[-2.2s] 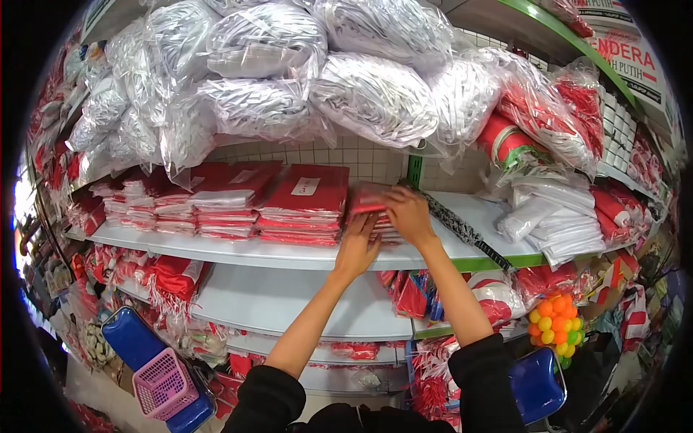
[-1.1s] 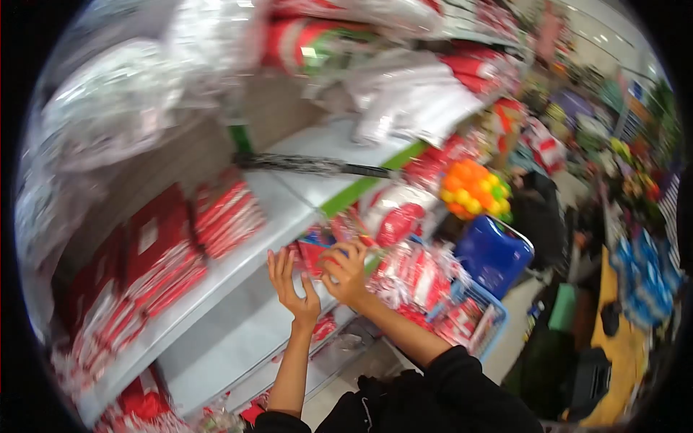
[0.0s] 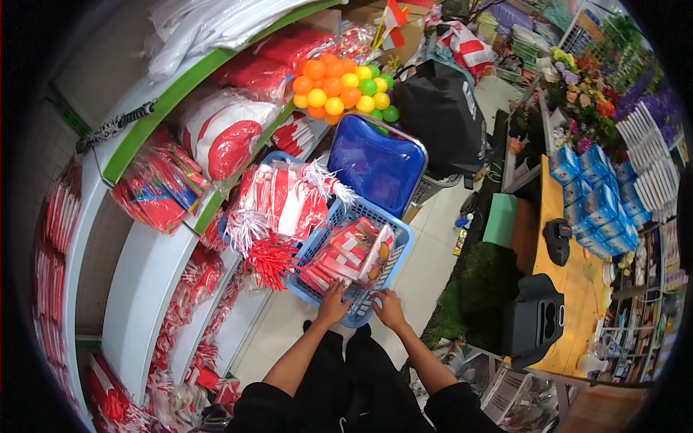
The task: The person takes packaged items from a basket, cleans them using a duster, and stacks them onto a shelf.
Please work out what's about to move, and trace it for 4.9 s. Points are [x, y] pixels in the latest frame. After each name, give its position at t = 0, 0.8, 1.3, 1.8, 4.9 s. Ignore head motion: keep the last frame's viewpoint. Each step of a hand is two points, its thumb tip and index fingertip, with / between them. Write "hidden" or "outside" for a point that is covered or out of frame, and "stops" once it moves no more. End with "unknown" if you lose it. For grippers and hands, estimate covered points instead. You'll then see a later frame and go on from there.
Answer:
black and grey fluffy duster: [114, 127] [114, 127] [114, 127] [114, 127] [113, 275]
red and white Garuda flag packet: [344, 253] [333, 258] [318, 251] [196, 235] [99, 344]
left hand: [349, 300]/[343, 280] [348, 291]/[343, 275] [297, 253]/[318, 247] [167, 254]/[184, 233] [86, 372]/[78, 347]
right hand: [373, 304]/[372, 298] [360, 264]/[362, 256] [317, 289]/[314, 271] [204, 299]/[187, 283] [169, 342]/[176, 332]

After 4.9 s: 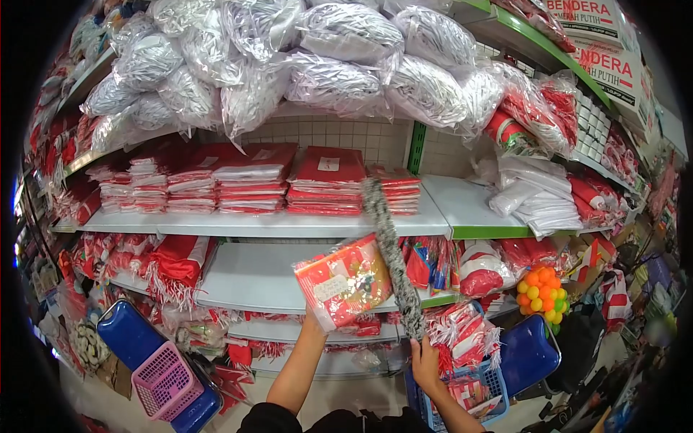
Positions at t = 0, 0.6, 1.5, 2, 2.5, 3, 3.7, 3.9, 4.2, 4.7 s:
black and grey fluffy duster: [395, 271] [331, 319] [382, 223] [333, 302] [402, 276] [324, 326] [362, 285] [420, 223] [458, 190] [449, 201]
red and white Garuda flag packet: [342, 281] [358, 288] [393, 313] hidden hidden hidden hidden [383, 261] [383, 255] [384, 249]
left hand: [310, 273]/[342, 263] [322, 285]/[350, 282] [333, 306]/[351, 306] unknown
right hand: [410, 344]/[417, 344] [391, 360]/[397, 356] [388, 312]/[393, 293] [386, 352]/[394, 349] [413, 342]/[421, 341] [389, 364]/[398, 355] [423, 331]/[430, 322] [455, 284]/[461, 279] [477, 221]/[483, 209] [437, 225]/[431, 218]

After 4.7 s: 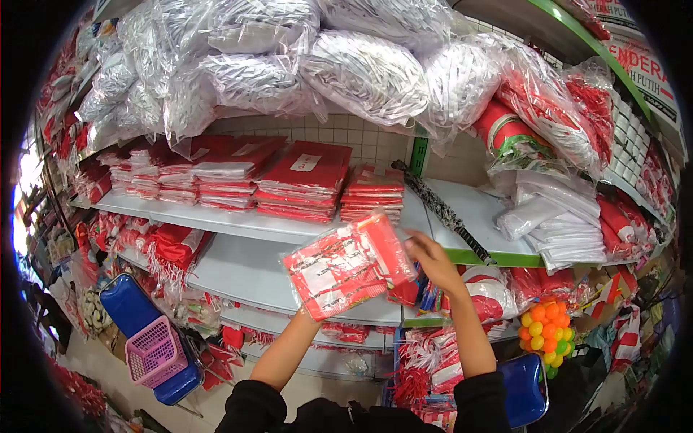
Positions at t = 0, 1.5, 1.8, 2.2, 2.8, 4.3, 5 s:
red and white Garuda flag packet: [346, 265] [376, 177] stops
striped Garuda flag packet with white label: hidden hidden hidden hidden [451, 426] [464, 420] [449, 348]
left hand: [340, 252]/[371, 250] [379, 228]/[377, 204] [382, 248]/[382, 218] [414, 330]/[426, 309] [405, 432]/[422, 425] [443, 412]/[440, 409] [412, 329]/[435, 332]
right hand: [408, 248]/[406, 236] [381, 198]/[378, 182] [397, 231]/[391, 214] [445, 336]/[444, 327] outside outside/[468, 430] [436, 394]/[447, 377]

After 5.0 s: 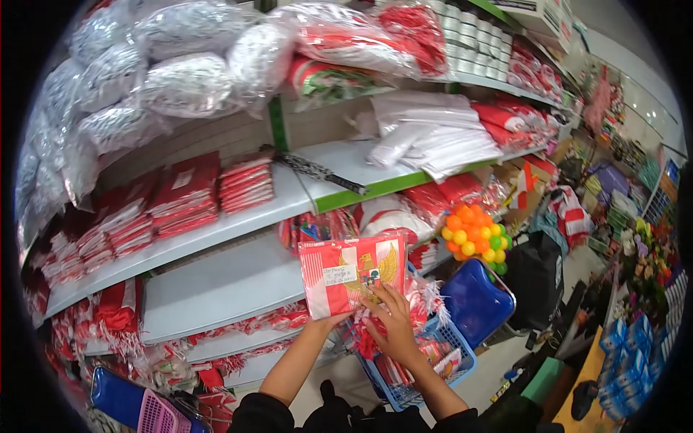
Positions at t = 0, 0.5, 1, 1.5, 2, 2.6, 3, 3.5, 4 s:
black and grey fluffy duster: [316, 171] [310, 169] [327, 166] [332, 226] [298, 271] [337, 235] [334, 256] [275, 318] [345, 239]
striped Garuda flag packet with white label: [353, 275] [280, 237] [265, 228] [273, 250] [293, 280] [307, 284] [284, 274] [303, 281] [287, 286]
left hand: [323, 277]/[345, 272] [255, 232]/[277, 222] [246, 230]/[262, 221] [243, 254]/[271, 239] [267, 280]/[285, 267] [284, 282]/[302, 274] [268, 280]/[284, 271] [269, 285]/[287, 278] [261, 290]/[281, 277]
right hand: [367, 321]/[365, 300] [332, 190]/[333, 180] [338, 200]/[353, 203] [360, 293]/[370, 290] [350, 339]/[359, 333] [362, 320]/[368, 323] [367, 342]/[373, 334] [350, 358]/[361, 351] [376, 319]/[383, 314]

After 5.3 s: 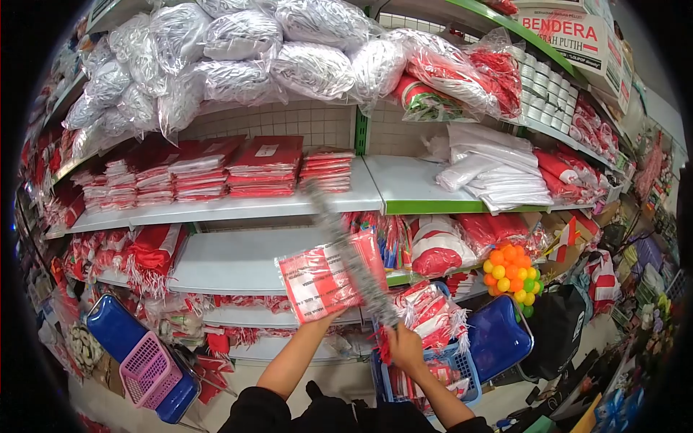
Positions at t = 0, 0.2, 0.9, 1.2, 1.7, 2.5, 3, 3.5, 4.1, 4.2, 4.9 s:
black and grey fluffy duster: [353, 262] [334, 279] [336, 259] [354, 253] [343, 256] [385, 174] [392, 186] stops
striped Garuda flag packet with white label: [331, 277] [343, 275] [358, 275] [349, 272] [333, 256] [318, 218] [327, 200] [331, 129] [326, 153] stops
left hand: [316, 272]/[339, 266] [323, 268]/[345, 263] [336, 265]/[358, 262] [331, 265]/[351, 260] [317, 251]/[334, 246] [298, 205]/[315, 201] [309, 192]/[320, 188] [334, 180]/[329, 161] [334, 189]/[327, 173] [333, 190]/[327, 173] [421, 340]/[432, 325]
right hand: [386, 329]/[395, 325] [379, 340]/[388, 333] [378, 327]/[388, 321] [380, 328]/[388, 320] [388, 323]/[398, 312] [401, 195]/[411, 195] [360, 187]/[356, 181] [346, 139]/[336, 126] [319, 159]/[319, 150] [323, 162]/[321, 152] [426, 353]/[431, 347]

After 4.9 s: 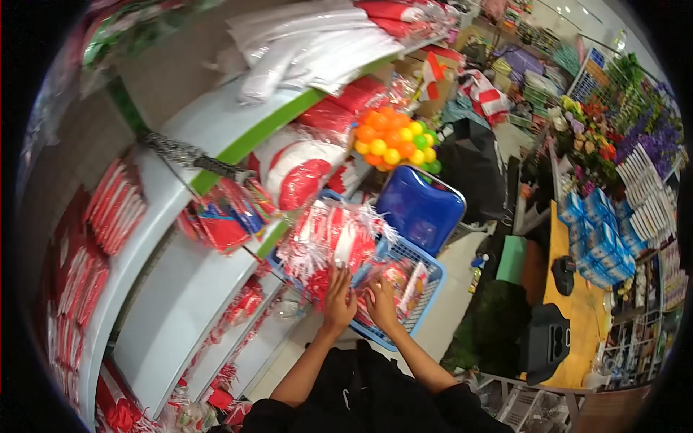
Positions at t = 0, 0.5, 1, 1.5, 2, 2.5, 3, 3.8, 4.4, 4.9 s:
black and grey fluffy duster: [193, 157] [193, 157] [193, 157] [193, 157] [193, 157] [173, 151] [189, 160] [208, 309] [237, 209] [211, 309]
orange-edged Garuda flag packet: [384, 284] [386, 283] [385, 284] [390, 260] [250, 251] [145, 268] [147, 271] [201, 302] [192, 313] [206, 278]
left hand: [352, 290]/[350, 268] [371, 329]/[370, 310] [377, 324]/[370, 311] [362, 257]/[380, 255] [226, 262]/[252, 240] [125, 278]/[141, 248] [132, 281]/[143, 247] [180, 322]/[194, 289] [168, 318]/[184, 284] [182, 305]/[196, 283]
right hand: [367, 294]/[366, 285] [392, 315]/[391, 305] [395, 312]/[392, 298] [388, 298]/[387, 280] [286, 307]/[271, 290] [196, 172]/[195, 146] [245, 248]/[257, 245] [305, 331]/[308, 311] [310, 299]/[316, 284] [307, 322]/[308, 305]

